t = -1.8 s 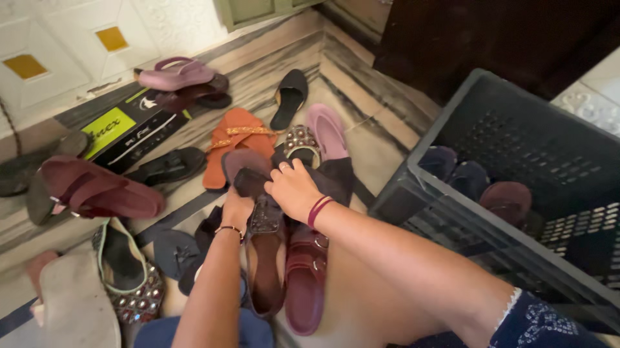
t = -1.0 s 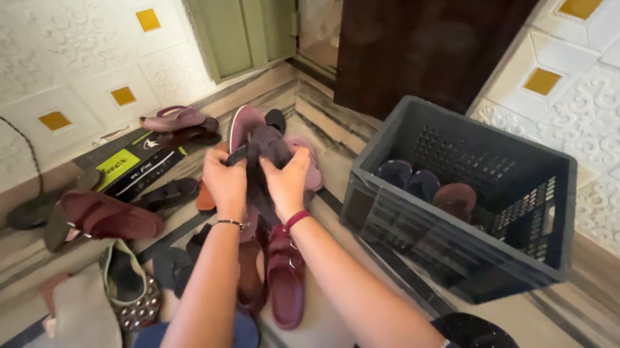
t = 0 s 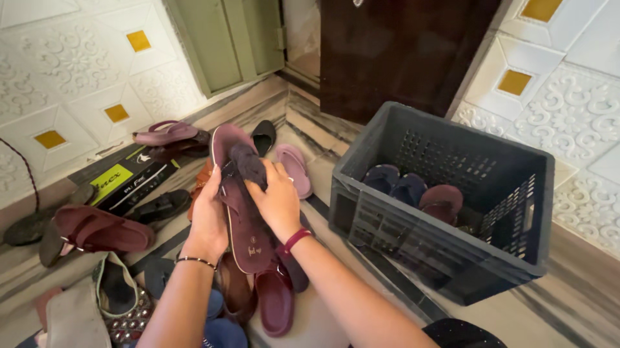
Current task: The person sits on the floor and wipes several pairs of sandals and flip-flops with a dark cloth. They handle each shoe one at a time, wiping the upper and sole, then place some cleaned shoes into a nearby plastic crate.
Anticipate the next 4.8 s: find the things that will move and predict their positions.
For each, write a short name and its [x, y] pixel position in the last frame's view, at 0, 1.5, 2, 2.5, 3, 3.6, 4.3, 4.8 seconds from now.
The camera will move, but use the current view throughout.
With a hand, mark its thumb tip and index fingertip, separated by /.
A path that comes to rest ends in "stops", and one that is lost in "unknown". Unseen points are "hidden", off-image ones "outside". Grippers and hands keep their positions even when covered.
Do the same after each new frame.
maroon flip-flop with black strap: [242, 198] [235, 187] [234, 191] [227, 188] [225, 179] [224, 181] [202, 178] [229, 164]
dark cloth: [260, 193] [263, 225] [277, 210] [271, 227] [273, 240] [279, 236] [278, 257] [284, 242]
left hand: [218, 170]/[242, 164] [214, 163]/[231, 165] [209, 163]/[233, 163] [197, 162]/[225, 163] [198, 155]/[228, 160] [198, 153]/[228, 159] [163, 159]/[206, 159] [195, 158]/[227, 164]
right hand: [247, 182]/[257, 162] [248, 233]/[241, 201] [247, 200]/[236, 167] [259, 224]/[229, 203] [256, 236]/[213, 218] [250, 226]/[213, 198] [240, 243]/[206, 208] [245, 209]/[214, 176]

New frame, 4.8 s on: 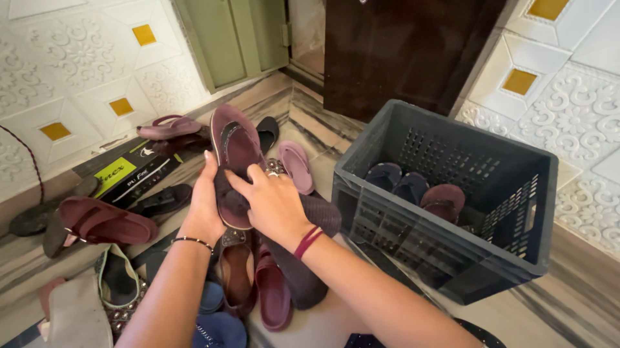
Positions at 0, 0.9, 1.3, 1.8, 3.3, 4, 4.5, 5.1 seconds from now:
maroon flip-flop with black strap: [238, 162] [234, 168] [218, 172] [203, 175] [255, 213] [262, 211] [236, 188] [232, 189]
dark cloth: [291, 240] [292, 248] [294, 255] [286, 266] [305, 213] [313, 203] [288, 222] [289, 233]
left hand: [206, 155]/[237, 162] [216, 160]/[231, 159] [201, 168]/[217, 165] [186, 168]/[201, 160] [232, 172]/[259, 185] [246, 170]/[264, 186] [197, 159]/[231, 160] [210, 157]/[233, 162]
right hand: [253, 207]/[225, 173] [271, 205]/[263, 178] [263, 217]/[246, 185] [257, 238]/[225, 213] [284, 176]/[273, 146] [294, 161]/[276, 122] [267, 196]/[263, 149] [273, 185]/[274, 150]

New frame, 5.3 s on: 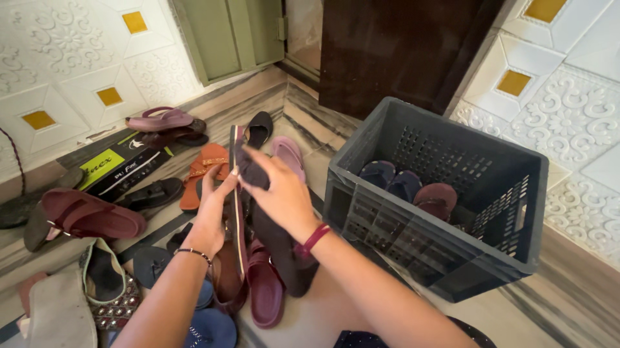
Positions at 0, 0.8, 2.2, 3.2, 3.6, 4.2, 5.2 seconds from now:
maroon flip-flop with black strap: [238, 200] [255, 187] [240, 197] [247, 211] [260, 222] [257, 222] [221, 166]
dark cloth: [275, 227] [288, 233] [264, 241] [282, 246] [299, 239] [291, 242] [282, 250]
left hand: [233, 172]/[221, 166] [245, 166]/[240, 161] [228, 175]/[225, 169] [234, 173]/[241, 177] [259, 192]/[259, 187] [260, 212]/[260, 181] [218, 166]/[199, 145]
right hand: [243, 183]/[249, 148] [265, 178]/[278, 165] [240, 215]/[244, 194] [247, 219]/[243, 189] [277, 178]/[282, 160] [261, 196]/[252, 164] [249, 241]/[246, 205]

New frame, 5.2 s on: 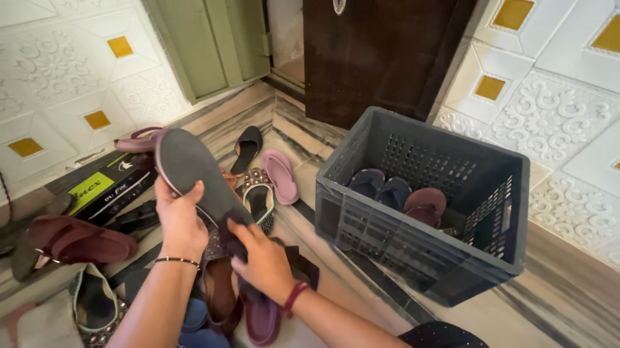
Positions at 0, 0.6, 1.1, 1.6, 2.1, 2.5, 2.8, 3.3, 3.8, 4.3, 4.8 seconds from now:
maroon flip-flop with black strap: [205, 186] [212, 195] [204, 194] [201, 199] [206, 212] [185, 201] [186, 193] [227, 200] [218, 217] [225, 219] [230, 227]
dark cloth: [271, 266] [265, 269] [267, 269] [260, 267] [268, 268] [262, 282] [263, 287] [272, 275] [275, 278] [267, 280] [277, 268]
left hand: [203, 186]/[183, 166] [211, 192]/[184, 176] [204, 188]/[190, 183] [201, 190]/[216, 191] [194, 194]/[212, 200] [186, 188]/[196, 197] [202, 187]/[196, 193] [228, 200]/[231, 198] [217, 198]/[214, 210] [226, 209]/[208, 218] [230, 216]/[189, 207]
right hand: [237, 259]/[232, 223] [246, 254]/[250, 222] [245, 255]/[260, 213] [237, 267]/[249, 219] [261, 246]/[256, 226] [244, 251]/[241, 239] [249, 250]/[245, 246] [250, 234]/[248, 204] [253, 240]/[255, 215] [236, 253]/[238, 221] [237, 222]/[243, 189]

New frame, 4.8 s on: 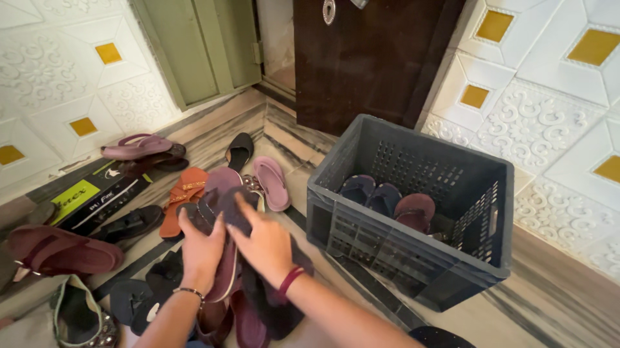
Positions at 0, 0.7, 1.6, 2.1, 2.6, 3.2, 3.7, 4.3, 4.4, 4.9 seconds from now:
maroon flip-flop with black strap: [222, 232] [223, 227] [205, 218] [221, 218] [222, 215] [217, 220] [219, 215] [168, 164] [151, 164] hidden
dark cloth: [269, 276] [279, 277] [272, 269] [278, 262] [274, 249] [274, 248] [287, 271] stops
left hand: [222, 221]/[181, 212] [220, 220]/[200, 217] [200, 205]/[187, 218] [216, 218]/[202, 215] [215, 209]/[208, 197] [208, 210]/[201, 199] [208, 202]/[206, 196] [159, 162]/[141, 135] [133, 162]/[105, 119] unknown
right hand: [229, 228]/[236, 195] [233, 256]/[233, 228] [230, 267]/[221, 237] [244, 233]/[239, 211] [246, 218]/[240, 187] [245, 237]/[245, 210] [242, 216]/[246, 185] [187, 209]/[219, 132] [170, 216]/[214, 135] unknown

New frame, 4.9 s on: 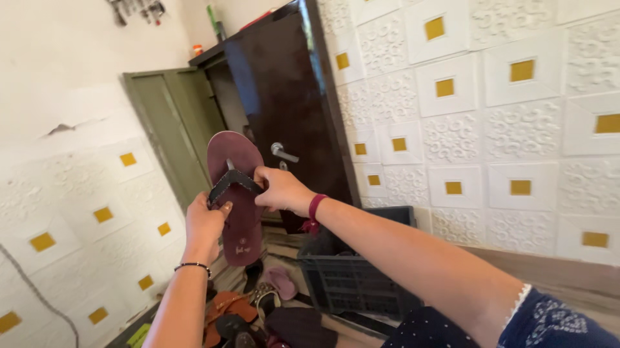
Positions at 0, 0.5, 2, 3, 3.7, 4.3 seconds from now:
maroon flip-flop with black strap: [238, 198] [308, 176] [328, 205] [338, 217] [369, 226] [376, 233]
left hand: [230, 204]/[223, 197] [302, 183]/[286, 176] [320, 199]/[318, 203] [334, 215]/[327, 215] [364, 220]/[355, 207] [369, 226]/[357, 217]
right hand: [257, 202]/[260, 191] [331, 179]/[330, 168] [336, 196]/[338, 194] [341, 216]/[345, 212] [372, 215]/[370, 199] [376, 224]/[366, 217]

